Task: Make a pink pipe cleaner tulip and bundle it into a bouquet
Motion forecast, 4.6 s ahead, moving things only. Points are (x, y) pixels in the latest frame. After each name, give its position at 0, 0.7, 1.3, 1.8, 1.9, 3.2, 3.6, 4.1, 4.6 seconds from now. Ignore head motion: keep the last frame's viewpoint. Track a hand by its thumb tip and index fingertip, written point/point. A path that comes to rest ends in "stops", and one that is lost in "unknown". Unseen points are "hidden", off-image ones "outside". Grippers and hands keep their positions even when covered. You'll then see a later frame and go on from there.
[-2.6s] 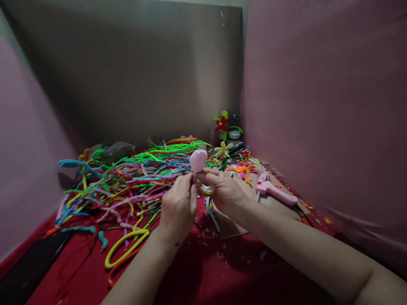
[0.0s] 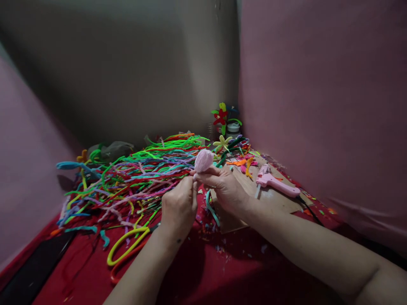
pink pipe cleaner tulip: (203, 161) (203, 160) (196, 171) (189, 177) (189, 178) (196, 163) (211, 151) (208, 154) (203, 155)
left hand: (199, 184)/(197, 194) (200, 183)/(202, 199) (186, 170)/(183, 165) (183, 174)/(186, 171) (183, 174)/(186, 171) (179, 152)/(181, 156) (208, 173)/(200, 167) (204, 175)/(206, 178) (201, 174)/(202, 179)
right hand: (198, 177)/(195, 174) (201, 178)/(189, 177) (198, 178)/(186, 177) (199, 180)/(187, 180) (199, 181)/(187, 180) (198, 174)/(190, 177) (206, 163)/(202, 166) (203, 168)/(199, 166) (201, 174)/(195, 170)

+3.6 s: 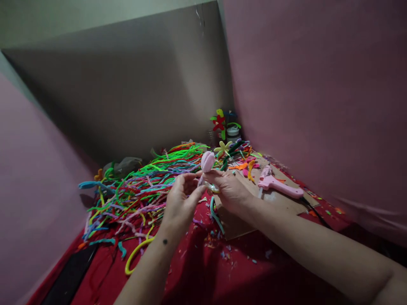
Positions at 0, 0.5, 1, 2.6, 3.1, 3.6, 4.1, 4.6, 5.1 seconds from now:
pink pipe cleaner tulip: (207, 162) (205, 165) (200, 167) (191, 183) (190, 187) (194, 192) (191, 198) (208, 164) (205, 168)
left hand: (206, 184)/(199, 178) (203, 184)/(206, 187) (200, 185)/(201, 189) (198, 192)/(196, 174) unknown
right hand: (203, 175)/(200, 177) (201, 180)/(198, 177) (200, 185)/(195, 181) (198, 190)/(193, 195) (199, 192)/(195, 194) (201, 192)/(195, 192) (203, 191)/(193, 194) (201, 182)/(201, 178) (201, 187)/(200, 183)

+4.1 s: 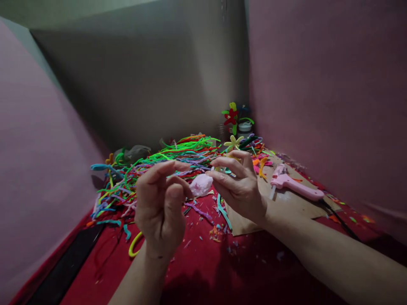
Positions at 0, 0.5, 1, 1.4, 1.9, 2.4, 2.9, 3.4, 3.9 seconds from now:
pink pipe cleaner tulip: (201, 185) (220, 152) (217, 157) (212, 156) (216, 156) (214, 158) (216, 156) (216, 159) (212, 155)
left hand: (178, 184)/(176, 167) (196, 171)/(196, 171) (211, 182)/(211, 176) (210, 177)/(210, 187) (212, 180)/(213, 189) (210, 180)/(209, 191) (211, 183)/(211, 189) (209, 184)/(210, 189) (211, 179)/(211, 188)
right hand: (214, 180)/(203, 180) (212, 170)/(211, 166) (211, 176)/(210, 172) (210, 175)/(207, 172) (211, 176)/(208, 173) (208, 176)/(206, 172) (213, 178)/(210, 181) (208, 176)/(207, 173) (210, 174)/(207, 179)

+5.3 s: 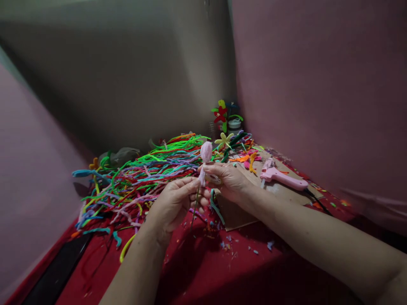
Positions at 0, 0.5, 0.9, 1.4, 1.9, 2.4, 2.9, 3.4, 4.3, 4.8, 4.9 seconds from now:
left hand: (203, 182)/(208, 187) (209, 184)/(202, 175) (197, 184)/(200, 187) (201, 181)/(202, 188) (200, 177)/(201, 185) (205, 181)/(205, 194) (200, 183)/(202, 182) (198, 179)/(201, 181) (202, 185)/(204, 184) (201, 177)/(202, 186) (200, 176)/(203, 181)

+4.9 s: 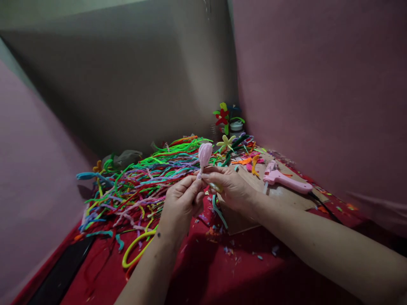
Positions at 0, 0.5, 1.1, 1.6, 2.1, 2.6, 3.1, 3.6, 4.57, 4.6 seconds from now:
pink pipe cleaner tulip: (205, 155) (208, 154) (206, 155) (206, 159) (207, 159) (204, 157) (206, 157) (203, 161) (194, 168) (194, 167)
left hand: (203, 180)/(206, 185) (206, 182)/(207, 193) (201, 177)/(205, 185) (209, 185)/(207, 194) (204, 183)/(209, 189) (200, 180)/(204, 185) (203, 180)/(207, 189) (188, 176)/(184, 168) (199, 169)/(197, 166) (199, 169)/(198, 166)

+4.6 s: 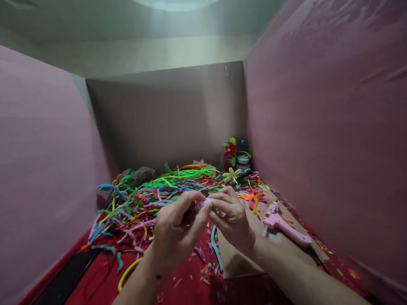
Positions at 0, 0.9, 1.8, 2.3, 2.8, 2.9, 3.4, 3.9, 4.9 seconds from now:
pink pipe cleaner tulip: (203, 206) (201, 213) (202, 205) (221, 186) (220, 188) (220, 187) (222, 189) (225, 189) (220, 185)
left hand: (207, 211)/(206, 208) (198, 209)/(200, 209) (189, 199)/(190, 194) (219, 212)/(216, 209) (211, 212)/(213, 214) (212, 211)/(212, 215) (215, 211)/(214, 217) (211, 216)/(212, 208) (213, 209)/(214, 212)
right hand: (210, 209)/(202, 209) (211, 218)/(204, 219) (212, 213)/(206, 216) (217, 206)/(217, 204) (213, 209)/(213, 205) (212, 211)/(213, 206) (215, 211)/(215, 206) (215, 208)/(217, 203) (214, 210)/(212, 203)

